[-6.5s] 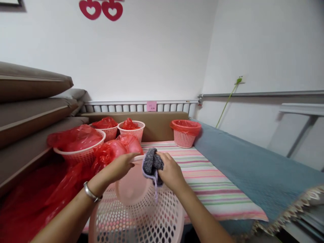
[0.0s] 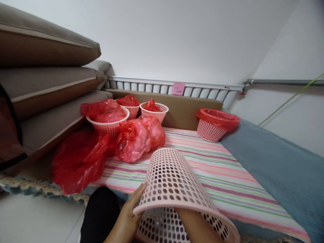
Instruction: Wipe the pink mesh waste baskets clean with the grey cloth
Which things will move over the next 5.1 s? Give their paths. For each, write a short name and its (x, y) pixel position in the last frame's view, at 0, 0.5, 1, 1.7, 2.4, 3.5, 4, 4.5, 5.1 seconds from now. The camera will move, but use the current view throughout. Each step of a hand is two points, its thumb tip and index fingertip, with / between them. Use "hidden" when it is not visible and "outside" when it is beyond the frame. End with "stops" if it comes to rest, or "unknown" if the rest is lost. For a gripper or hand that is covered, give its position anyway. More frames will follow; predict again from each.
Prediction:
pink mesh waste basket: (177, 199) (164, 185) (170, 190) (180, 173) (175, 165) (176, 165) (174, 163) (169, 162) (177, 165)
grey cloth: hidden (134, 205) (155, 176) (170, 162) (152, 176) (156, 179) (163, 159) (151, 176) (166, 159)
left hand: (146, 200)/(145, 182) (136, 182)/(136, 175) (142, 196)/(138, 187) (154, 170)/(162, 170) (153, 162)/(156, 165) (152, 163)/(156, 162) (151, 162)/(152, 159) (148, 159)/(149, 157) (156, 169)/(157, 170)

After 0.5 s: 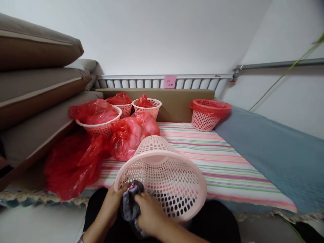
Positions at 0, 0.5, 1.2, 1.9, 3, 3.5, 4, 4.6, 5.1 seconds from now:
pink mesh waste basket: (159, 180) (166, 184) (175, 166) (171, 159) (171, 159) (170, 157) (165, 156) (172, 158) (169, 158)
grey cloth: (132, 202) (152, 172) (165, 156) (150, 172) (154, 174) (160, 154) (148, 172) (163, 153) (159, 164)
left hand: (130, 180)/(131, 173) (138, 194)/(135, 184) (150, 166)/(158, 165) (149, 158)/(153, 160) (148, 159)/(153, 158) (147, 158)/(148, 156) (143, 156)/(145, 154) (152, 165)/(154, 166) (147, 160)/(149, 158)
right hand: (140, 216)/(134, 207) (151, 169)/(151, 162) (170, 160)/(169, 153) (150, 172)/(150, 167) (155, 181)/(153, 172) (162, 145)/(163, 140) (151, 177)/(150, 168) (165, 148)/(165, 144) (160, 167)/(159, 160)

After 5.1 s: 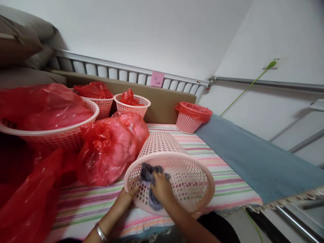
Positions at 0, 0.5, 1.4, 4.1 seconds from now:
grey cloth: (151, 181) (154, 166) (160, 194) (157, 173)
left hand: (140, 183)/(139, 176) (141, 183)/(140, 178) (137, 182)/(137, 172) (144, 188)/(146, 180)
right hand: (154, 185)/(152, 175) (156, 156)/(159, 150) (166, 188)/(163, 178) (159, 168)/(158, 159)

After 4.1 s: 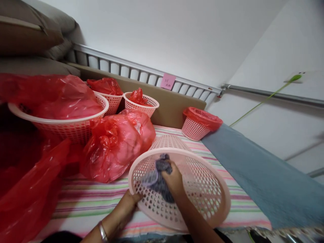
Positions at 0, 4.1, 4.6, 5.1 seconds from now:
pink mesh waste basket: (178, 184) (174, 177) (171, 175) (176, 182)
grey cloth: (160, 178) hidden (149, 185) (165, 183)
left hand: (146, 192)/(148, 183) (140, 182)/(139, 171) (140, 183)/(140, 172) (144, 186)/(145, 174)

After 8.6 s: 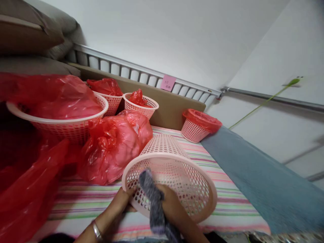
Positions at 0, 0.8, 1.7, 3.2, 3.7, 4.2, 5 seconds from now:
pink mesh waste basket: (169, 180) (170, 177) (176, 180) (173, 178) (172, 183) (174, 180) (175, 182)
grey cloth: (154, 202) (150, 180) (157, 178) (148, 187) (148, 205) (157, 176) (162, 183)
left hand: (139, 184)/(139, 183) (141, 187)/(141, 186) (145, 189)/(145, 184) (149, 196)/(147, 185) (141, 193)/(144, 184) (144, 197)/(145, 195) (148, 202)/(143, 185)
right hand: (156, 200)/(149, 195) (152, 171)/(148, 163) (156, 156)/(156, 153) (152, 178)/(150, 168) (157, 205)/(151, 194) (152, 159)/(151, 154) (164, 169)/(163, 161)

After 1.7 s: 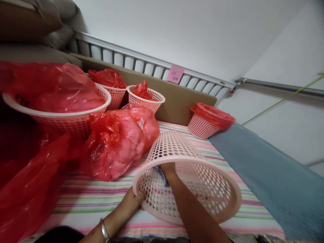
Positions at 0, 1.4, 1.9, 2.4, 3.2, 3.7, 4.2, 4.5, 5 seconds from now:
pink mesh waste basket: (183, 180) (180, 178) (179, 183) (182, 180) (182, 181) (176, 179) (176, 180) (180, 182) (179, 177)
grey cloth: (161, 175) (153, 184) (153, 203) (162, 173) (167, 181) (157, 171) (153, 212) (166, 178) (157, 177)
left hand: (150, 188)/(149, 181) (154, 195)/(151, 182) (146, 193)/(149, 182) (149, 196)/(149, 193) (153, 201)/(147, 182) (143, 186)/(141, 175) (145, 188)/(145, 176) (148, 192)/(145, 177) (149, 191)/(147, 185)
right hand: (161, 153)/(161, 149) (157, 175)/(155, 165) (162, 203)/(156, 192) (157, 156)/(156, 150) (170, 167)/(169, 158) (159, 158)/(158, 151) (159, 217)/(152, 206) (168, 163)/(167, 154) (157, 163)/(156, 156)

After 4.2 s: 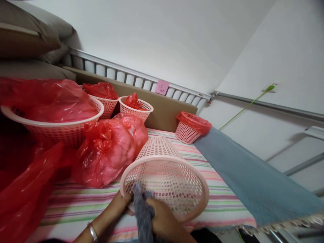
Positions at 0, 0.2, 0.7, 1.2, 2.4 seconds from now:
grey cloth: (143, 212) (155, 180) (147, 181) (152, 214) (144, 215)
left hand: (136, 189)/(136, 180) (139, 193)/(136, 181) (139, 192)/(138, 188) (139, 193)/(139, 186) (135, 187)/(137, 178)
right hand: (149, 215)/(142, 206) (157, 166)/(156, 158) (147, 167)/(147, 161) (151, 198)/(146, 193) (150, 215)/(143, 206)

